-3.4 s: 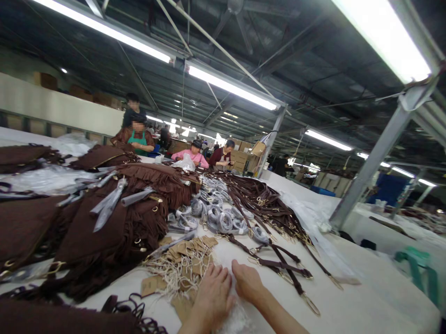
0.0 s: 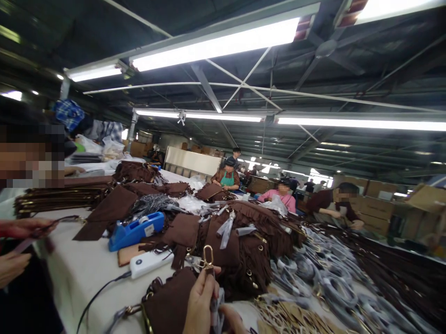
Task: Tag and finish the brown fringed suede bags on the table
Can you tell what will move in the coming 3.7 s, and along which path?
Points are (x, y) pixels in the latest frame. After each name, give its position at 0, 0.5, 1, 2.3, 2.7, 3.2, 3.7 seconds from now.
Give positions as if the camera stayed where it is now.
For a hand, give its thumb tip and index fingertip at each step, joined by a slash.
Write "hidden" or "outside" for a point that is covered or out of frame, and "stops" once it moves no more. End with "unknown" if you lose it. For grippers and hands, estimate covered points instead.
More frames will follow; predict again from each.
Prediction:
brown fringed suede bag: (171, 304) (171, 304) (171, 304) (171, 304) (171, 304) outside outside
plastic-wrapped coiled strap with gold clasps: (215, 302) (227, 311) (239, 299) outside outside hidden hidden
left hand: (212, 272)/(218, 269) (231, 278)/(231, 277) unknown

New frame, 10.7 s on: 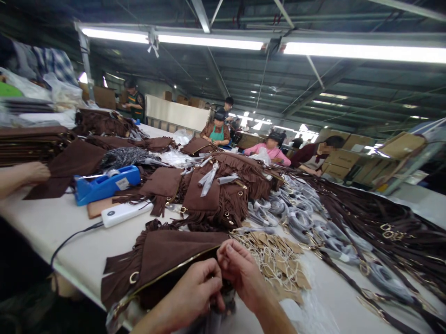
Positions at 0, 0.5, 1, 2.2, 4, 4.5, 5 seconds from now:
brown fringed suede bag: (167, 267) (171, 263) (169, 263) (169, 268) hidden (167, 257) (167, 265)
plastic-wrapped coiled strap with gold clasps: (217, 320) (221, 309) (222, 305) (223, 314) hidden hidden hidden
left hand: (223, 281)/(219, 283) (222, 270)/(213, 280) (217, 269)/(211, 283) (220, 277)/(216, 288) unknown
right hand: (224, 245)/(222, 253) (233, 265)/(231, 246) (231, 254)/(228, 256) (226, 259)/(220, 262) unknown

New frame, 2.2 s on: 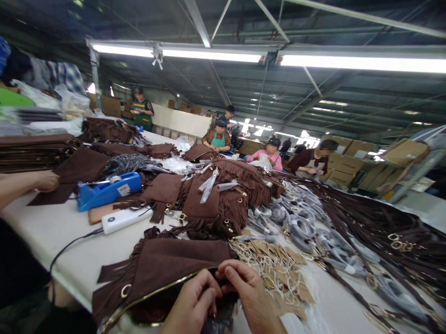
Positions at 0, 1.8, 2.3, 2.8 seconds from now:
brown fringed suede bag: (167, 276) hidden (165, 265) (166, 273)

